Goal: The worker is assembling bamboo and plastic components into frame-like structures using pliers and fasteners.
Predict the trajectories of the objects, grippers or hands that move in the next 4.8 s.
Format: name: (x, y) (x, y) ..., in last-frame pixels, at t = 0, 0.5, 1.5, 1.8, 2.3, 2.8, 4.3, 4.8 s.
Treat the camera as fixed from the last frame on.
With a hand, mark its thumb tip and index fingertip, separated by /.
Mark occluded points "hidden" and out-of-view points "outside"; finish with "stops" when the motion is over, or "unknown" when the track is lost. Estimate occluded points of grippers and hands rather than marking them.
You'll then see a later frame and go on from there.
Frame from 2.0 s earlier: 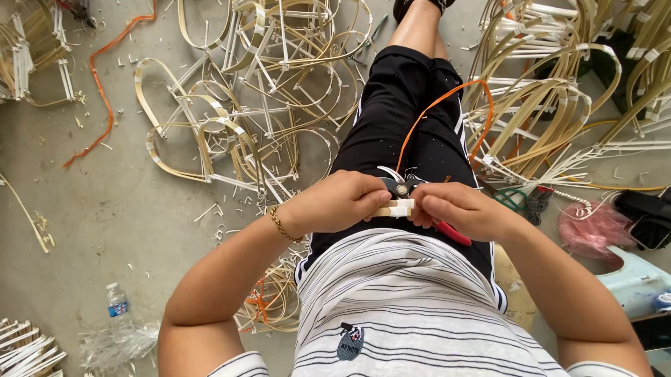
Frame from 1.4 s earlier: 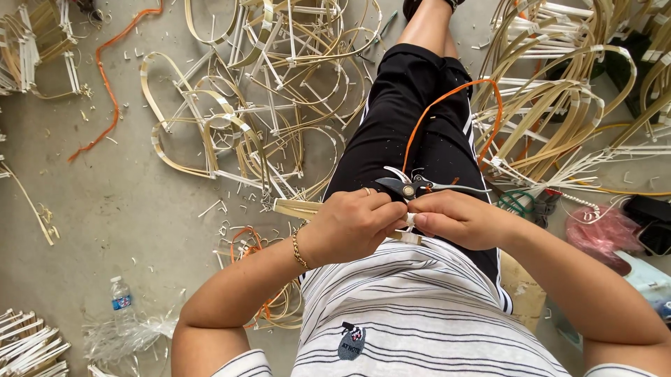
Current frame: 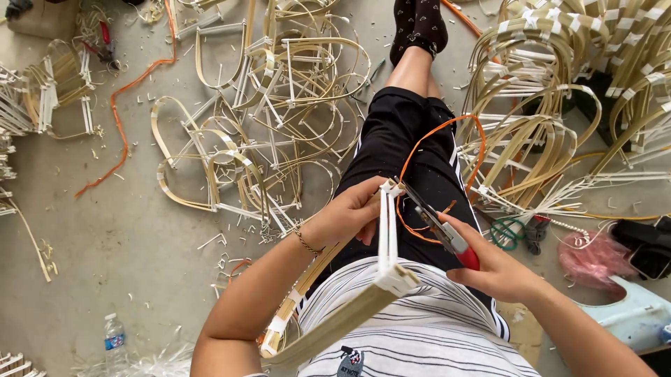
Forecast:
red-handled pruning shears: (445, 230) (438, 227) (427, 223) (426, 196) (365, 239) (385, 231) stops
U-shaped bamboo frame with white crossbar: (346, 272) (349, 274) (347, 240) (337, 215) hidden hidden hidden hidden
left hand: (388, 198)/(402, 191) (391, 204)/(406, 198) (384, 211)/(395, 198) (370, 194)/(380, 190) (235, 99)/(206, 94) (389, 144)/(375, 116) (397, 145)/(384, 120) (389, 146)/(377, 122)
right hand: (451, 278)/(440, 213) (443, 265)/(436, 202) (434, 255)/(425, 214) (426, 225)/(429, 211) (389, 257)/(375, 227) (528, 130)/(551, 108) (504, 66)/(522, 31) (504, 91)/(518, 61)

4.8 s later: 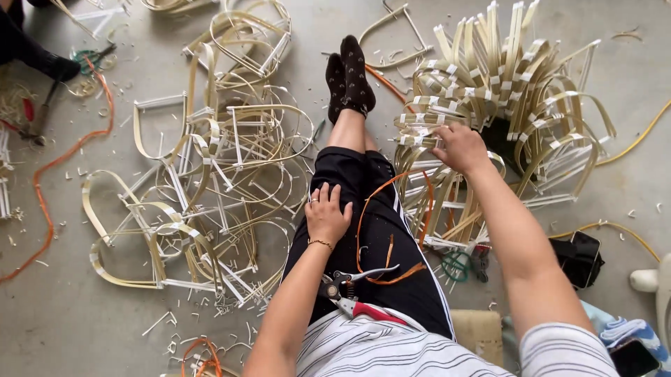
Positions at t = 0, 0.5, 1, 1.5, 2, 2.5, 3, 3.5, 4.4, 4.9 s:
U-shaped bamboo frame with white crossbar: (440, 141) (454, 188) (407, 167) (344, 194) (435, 178) (406, 183) (392, 192) (380, 218) (332, 255) (326, 270)
left hand: (349, 205)/(336, 185) (349, 193)/(346, 188) (348, 196)/(346, 183) (337, 193)/(337, 192) (363, 250)/(374, 244) (350, 234)/(357, 222) (344, 229)/(340, 212) (309, 180)/(311, 167) (375, 247)/(374, 219) (371, 275)/(370, 265)
right hand: (434, 152)/(439, 129) (457, 248)/(466, 235) (446, 246)/(465, 196) (391, 255)/(397, 241) (445, 214)/(444, 188) (437, 225)/(435, 199) (423, 235)/(424, 207) (414, 260)/(414, 227) (401, 233)/(396, 251) (388, 266)/(403, 280)

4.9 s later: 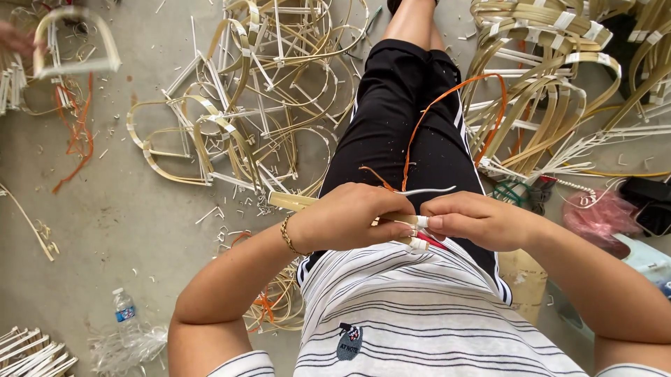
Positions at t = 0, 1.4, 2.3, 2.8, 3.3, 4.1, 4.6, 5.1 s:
red-handled pruning shears: (425, 232) (424, 189) (446, 224) (436, 211) (465, 143) (464, 195) (444, 214) (434, 210)
U-shaped bamboo frame with white crossbar: (356, 218) (298, 210) (367, 285) (358, 259) (358, 182) (347, 251) (357, 264) (361, 266)
left hand: (408, 235)/(408, 221) (319, 127)/(343, 132) (398, 198)/(408, 189) (394, 186)/(403, 182) (345, 134)/(340, 94) (397, 171)/(408, 181) (397, 180)/(407, 182) (387, 184)/(398, 172)
right hand: (429, 221)/(445, 238) (443, 208)/(441, 175) (455, 266)/(442, 203) (431, 234)/(431, 204) (427, 185)/(432, 161) (454, 228)/(456, 207) (440, 246)/(434, 220) (438, 248)/(432, 188)

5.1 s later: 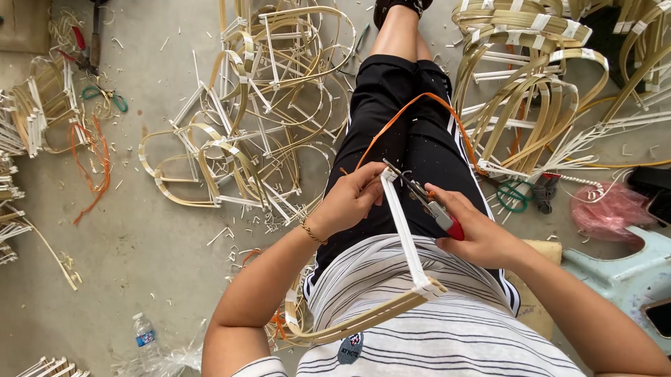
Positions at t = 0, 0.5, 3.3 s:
red-handled pruning shears: (432, 207) (421, 203) (389, 231)
right hand: (437, 244)/(427, 185) (428, 226)/(424, 200) (511, 183)/(513, 183)

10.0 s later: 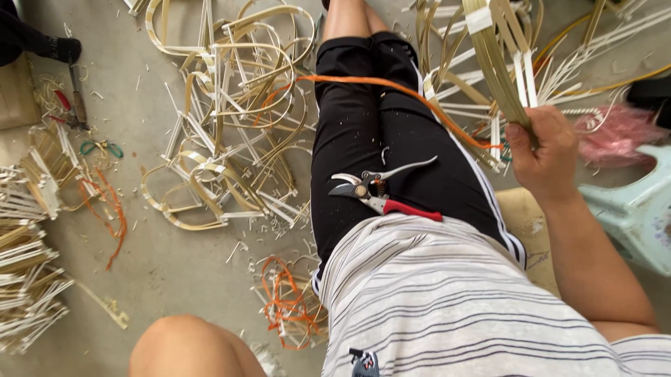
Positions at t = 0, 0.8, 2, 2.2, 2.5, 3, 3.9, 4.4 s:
U-shaped bamboo frame with white crossbar: (501, 61) (405, 112) (378, 146) (387, 109) (392, 95) (423, 96) (390, 151) (330, 155)
right hand: (508, 124)/(515, 120) (447, 170)/(446, 162) (440, 201)/(417, 194) (444, 175)/(428, 169) (415, 167)/(417, 120) (442, 134)/(432, 111) (430, 191)/(422, 169) (396, 205)/(386, 169)

